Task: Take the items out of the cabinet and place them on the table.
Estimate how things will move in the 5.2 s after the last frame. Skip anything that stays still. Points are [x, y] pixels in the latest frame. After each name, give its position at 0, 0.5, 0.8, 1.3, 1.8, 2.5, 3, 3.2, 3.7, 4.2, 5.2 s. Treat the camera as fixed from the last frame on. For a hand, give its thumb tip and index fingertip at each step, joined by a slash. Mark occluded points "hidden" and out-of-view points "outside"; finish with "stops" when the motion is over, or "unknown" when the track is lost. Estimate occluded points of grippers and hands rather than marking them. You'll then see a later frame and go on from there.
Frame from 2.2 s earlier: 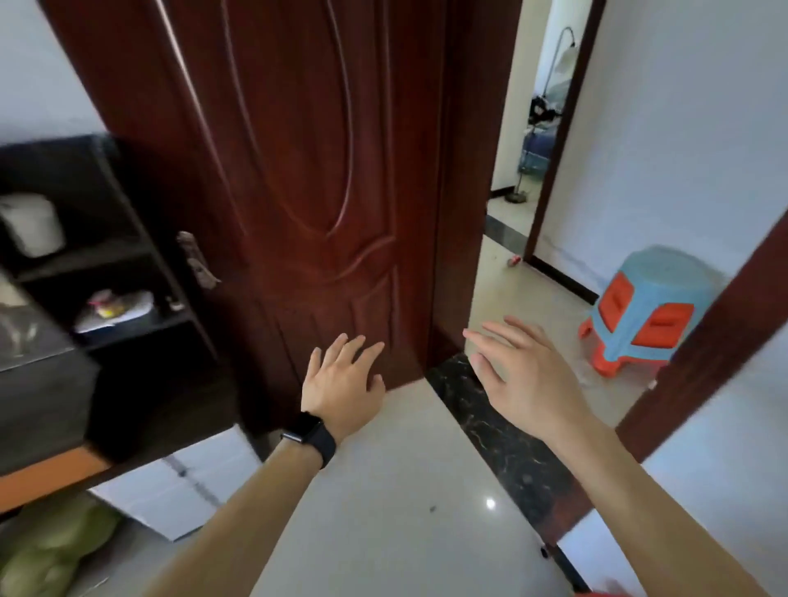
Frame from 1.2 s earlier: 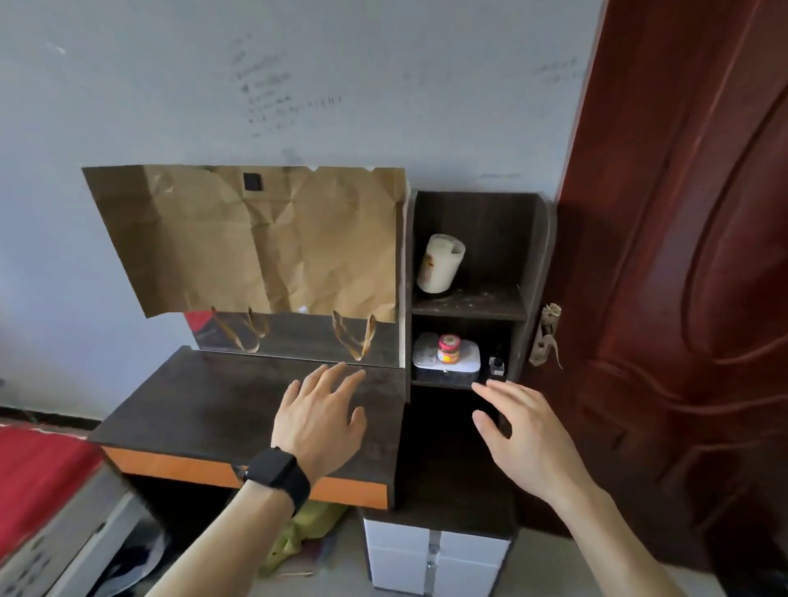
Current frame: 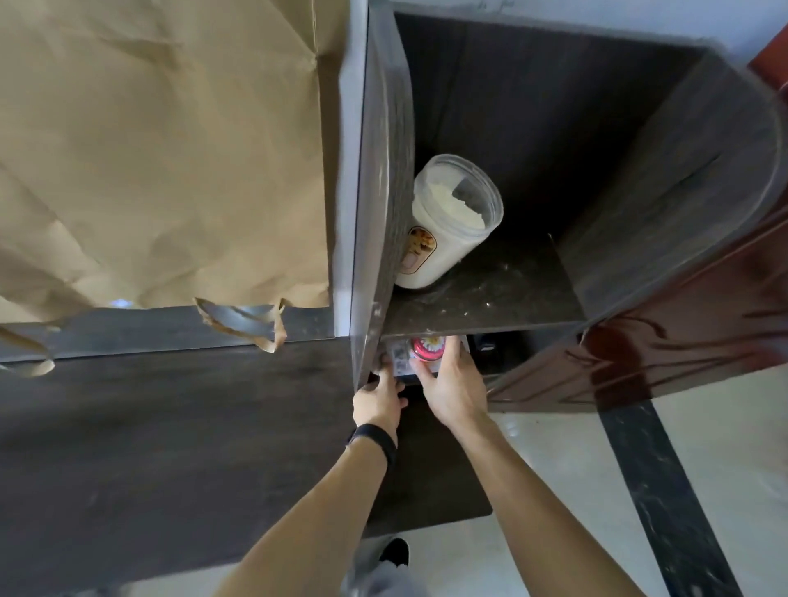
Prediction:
small jar with pink daisy lid: [428, 348] [448, 393] [430, 478] [413, 503] [421, 496] [422, 497] stops
clear plastic blister pack: [396, 357] [382, 418] [327, 518] [310, 497] [343, 472] [412, 433] stops
white lidded box: [416, 358] [416, 358] [416, 358] [416, 358] [416, 358] [416, 358] [416, 358] [416, 358] [422, 346] [423, 448] [122, 403]
left hand: [385, 354]/[399, 379] [370, 438]/[377, 450] [301, 525]/[307, 538] [294, 512]/[275, 491] [329, 506]/[321, 466] [405, 442]/[406, 419] [412, 464]/[410, 430] [384, 440]/[377, 388] [399, 367]/[371, 312] [382, 474]/[348, 453] [54, 422]/[65, 415]
right hand: [412, 362]/[443, 335] [427, 413]/[457, 377] [413, 503]/[435, 461] [403, 521]/[419, 484] [408, 521]/[431, 467] [406, 509]/[427, 478] [435, 498]/[465, 459] [457, 425]/[474, 402] [454, 364]/[459, 370] [467, 469]/[476, 453] [267, 491]/[283, 437]

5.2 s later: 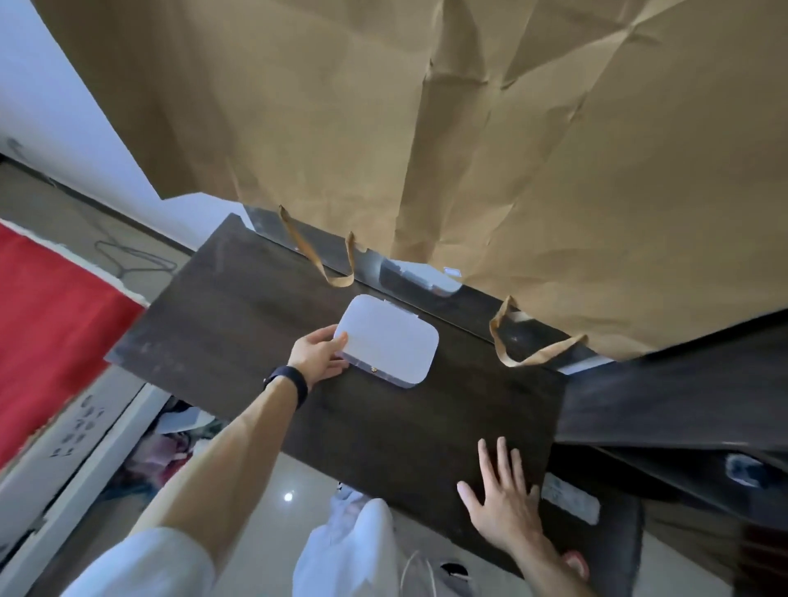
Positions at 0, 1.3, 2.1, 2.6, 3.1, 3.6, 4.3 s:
small clear bottle with black cap: [746, 469] [746, 469] [731, 507] outside [720, 588] [543, 473] [522, 455]
dark glass bottle: [784, 470] [784, 470] [784, 470] [765, 466] [705, 527] [500, 453] [483, 432]
left hand: [347, 332]/[346, 327] [492, 464]/[488, 458] [720, 511]/[711, 458] [753, 480]/[726, 422] [696, 540]/[673, 487] [497, 473]/[483, 434] [460, 496]/[477, 445]
right hand: [460, 480]/[483, 440] [646, 533]/[651, 519] [748, 523]/[768, 508] outside [723, 590]/[732, 574] [538, 482]/[547, 469] [502, 503]/[526, 458]

